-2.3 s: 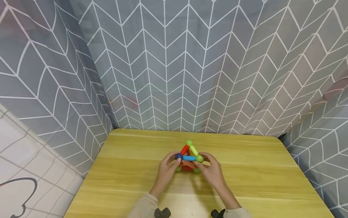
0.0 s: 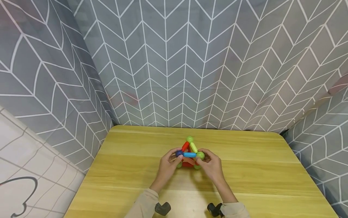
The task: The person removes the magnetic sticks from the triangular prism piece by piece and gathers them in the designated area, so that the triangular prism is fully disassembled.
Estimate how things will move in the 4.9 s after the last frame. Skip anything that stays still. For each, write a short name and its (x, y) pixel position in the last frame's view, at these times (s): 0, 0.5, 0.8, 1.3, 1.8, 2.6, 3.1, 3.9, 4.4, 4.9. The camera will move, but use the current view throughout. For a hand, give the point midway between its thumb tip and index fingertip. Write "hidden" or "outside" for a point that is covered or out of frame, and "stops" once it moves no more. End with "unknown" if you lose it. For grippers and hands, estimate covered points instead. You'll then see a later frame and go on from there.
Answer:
green magnetic ball: (201, 156) (204, 155) (205, 155) (208, 156) (210, 158) (211, 164) (212, 164) (213, 165) (216, 158) (212, 155)
short lime-green magnetic stick: (194, 147) (197, 147) (197, 147) (200, 148) (202, 151) (205, 157) (207, 157) (208, 160) stops
green magnetic ball: (190, 140) (191, 140) (191, 140) (193, 141) (195, 144) stops
right hand: (196, 156) (200, 154) (200, 154) (203, 155) (205, 157) (207, 164) (206, 164) (208, 168) (211, 160) (209, 155)

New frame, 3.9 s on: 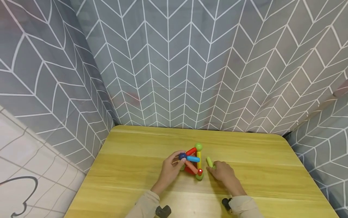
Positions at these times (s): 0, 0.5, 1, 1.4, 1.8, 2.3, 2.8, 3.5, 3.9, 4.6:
green magnetic ball: (215, 167) (217, 159) (213, 157) stops
right hand: (210, 170) (212, 162) (210, 157) (206, 161) (209, 161) (210, 162) (202, 156) (189, 165) stops

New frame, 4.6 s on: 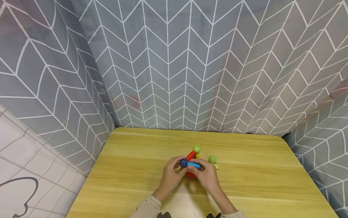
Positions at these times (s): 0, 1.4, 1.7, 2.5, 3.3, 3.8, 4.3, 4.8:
short blue magnetic stick: (194, 165) (207, 162) (213, 162) (211, 169) stops
green magnetic ball: (196, 150) (196, 148) (196, 148) (196, 149) (196, 149) (195, 152) (197, 156) (197, 157)
left hand: (187, 163) (185, 161) (186, 161) (186, 161) (185, 161) (182, 161) stops
right hand: (187, 165) (201, 161) (209, 161) (210, 170) (212, 172) (214, 172) (215, 172) (217, 169)

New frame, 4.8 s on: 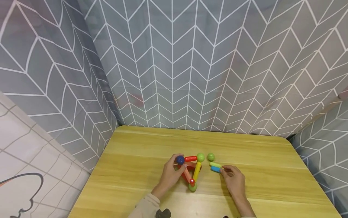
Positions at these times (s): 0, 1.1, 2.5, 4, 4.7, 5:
right hand: (221, 170) (197, 159) (193, 159) (196, 158) (198, 157) (203, 155)

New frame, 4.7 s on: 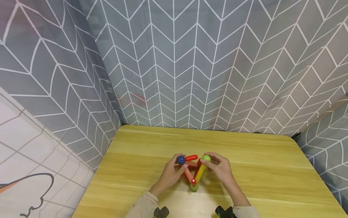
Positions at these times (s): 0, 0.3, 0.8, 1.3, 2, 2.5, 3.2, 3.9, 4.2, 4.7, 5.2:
green magnetic ball: (207, 159) (209, 157) (221, 156) (224, 159) (224, 159) (222, 158) (222, 158) (220, 159) (219, 159) hidden hidden
left hand: (185, 161) (185, 162) (186, 161) (185, 161) (185, 161) (186, 159) (186, 160) (185, 162) (185, 162) (186, 167) (189, 168)
right hand: (202, 158) (206, 155) (216, 153) (221, 156) (221, 156) (219, 156) (217, 157) (216, 158) (217, 157) (213, 153) (202, 150)

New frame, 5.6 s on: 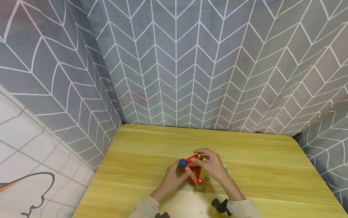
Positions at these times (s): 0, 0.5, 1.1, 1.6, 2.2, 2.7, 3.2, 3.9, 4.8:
right hand: (191, 157) (187, 161) (188, 163) (186, 165) stops

